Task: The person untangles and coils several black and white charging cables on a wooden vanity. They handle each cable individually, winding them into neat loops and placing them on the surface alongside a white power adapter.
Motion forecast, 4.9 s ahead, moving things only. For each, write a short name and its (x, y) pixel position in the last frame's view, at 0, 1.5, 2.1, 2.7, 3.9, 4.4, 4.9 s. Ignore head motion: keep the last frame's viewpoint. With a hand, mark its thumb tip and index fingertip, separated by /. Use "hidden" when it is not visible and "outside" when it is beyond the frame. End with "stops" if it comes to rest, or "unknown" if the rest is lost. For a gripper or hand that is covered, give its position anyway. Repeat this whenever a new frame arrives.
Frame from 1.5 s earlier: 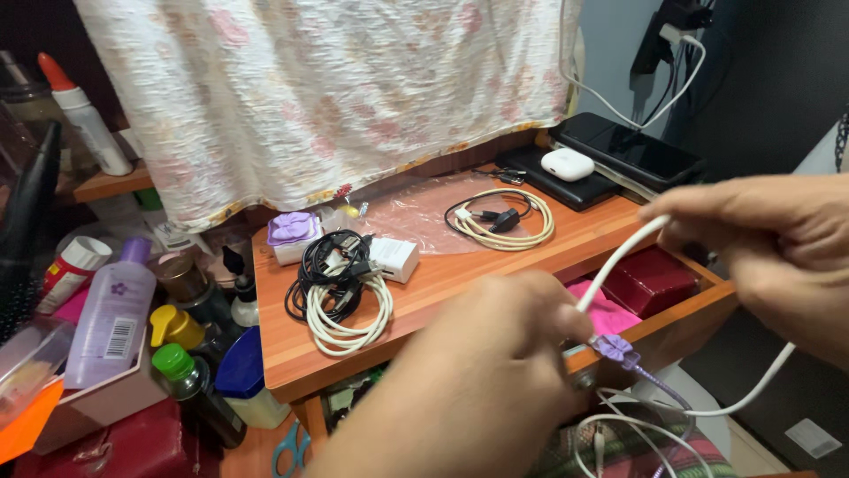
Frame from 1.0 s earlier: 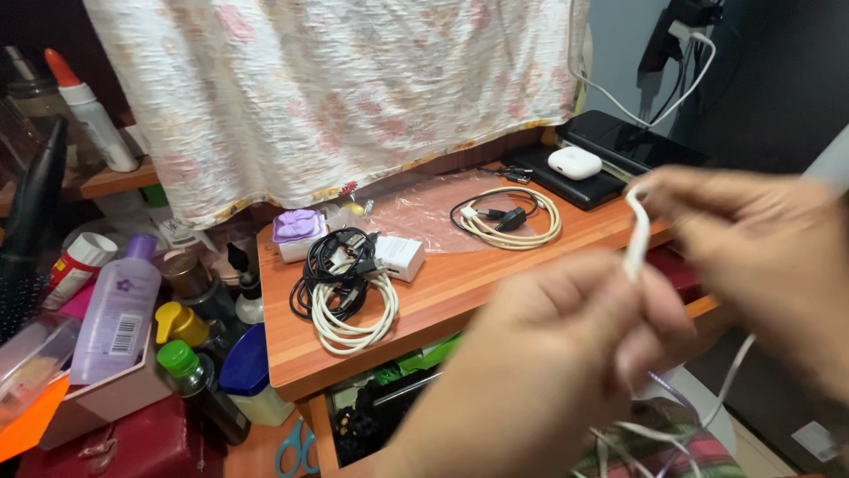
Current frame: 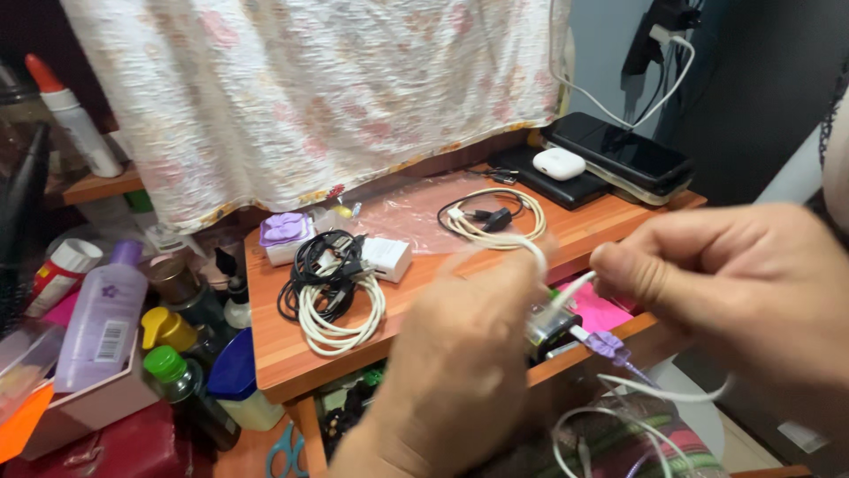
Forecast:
white charging cable: (557, 289) (404, 202) (625, 385) (418, 243) (608, 310) (623, 283) (411, 197)
left hand: (533, 305)/(544, 285) (437, 199)/(421, 167) (543, 299)/(553, 360) (363, 197)/(491, 167) (582, 324)/(599, 380) (557, 338)/(543, 407) (354, 161)/(465, 131)
right hand: (611, 265)/(609, 287) (514, 360)/(514, 363) (577, 313)/(582, 302) (486, 356)/(474, 390) (629, 274)/(656, 289) (681, 174)/(676, 197) (539, 286)/(544, 294)

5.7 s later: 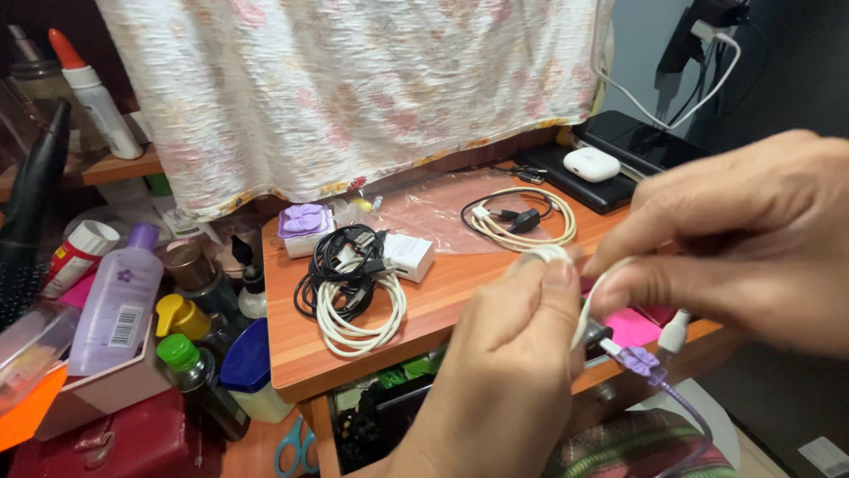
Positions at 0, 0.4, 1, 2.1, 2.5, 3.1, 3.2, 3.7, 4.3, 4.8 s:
white charging cable: (577, 299) (554, 311) (536, 348) (525, 276) (549, 304) (553, 289) (556, 290) (525, 280) (504, 306) (477, 284)
left hand: (563, 266)/(592, 310) (534, 242)/(559, 327) (499, 253)/(564, 318) (412, 173)/(453, 227) (478, 220)/(514, 283) (475, 206)/(489, 259) (466, 206)/(485, 267) (427, 214)/(454, 259) (435, 254)/(462, 294) (404, 221)/(438, 267)
right hand: (608, 290)/(596, 273) (571, 228)/(543, 268) (545, 256)/(521, 274) (532, 343)/(507, 311) (559, 226)/(517, 215) (623, 224)/(566, 226) (619, 229)/(578, 214) (579, 239)/(558, 252) (545, 255)/(499, 296) (506, 385)/(483, 352)

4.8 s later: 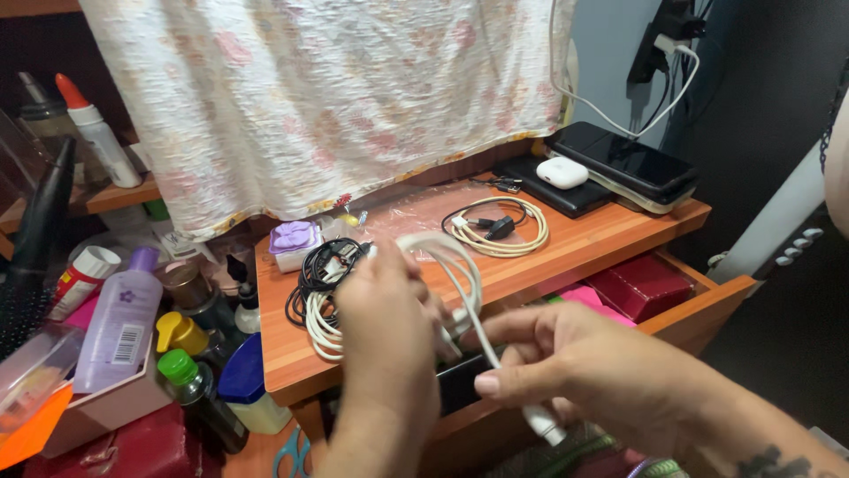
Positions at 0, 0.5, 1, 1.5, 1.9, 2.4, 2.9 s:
white charging cable: (451, 285) (477, 281) (504, 284) (520, 307) (522, 296) (512, 312) (435, 281)
left hand: (380, 232)/(414, 272) (388, 258)/(427, 283) (472, 252)/(511, 279) (457, 259)/(482, 307) (450, 252)/(469, 296) (437, 263)/(473, 311) (350, 247)/(402, 281)
right hand: (481, 377)/(462, 350) (540, 255)/(540, 303) (542, 243)/(528, 261) (577, 207)/(560, 196) (540, 240)/(511, 247) (512, 317)/(520, 336) (444, 310)/(422, 261)

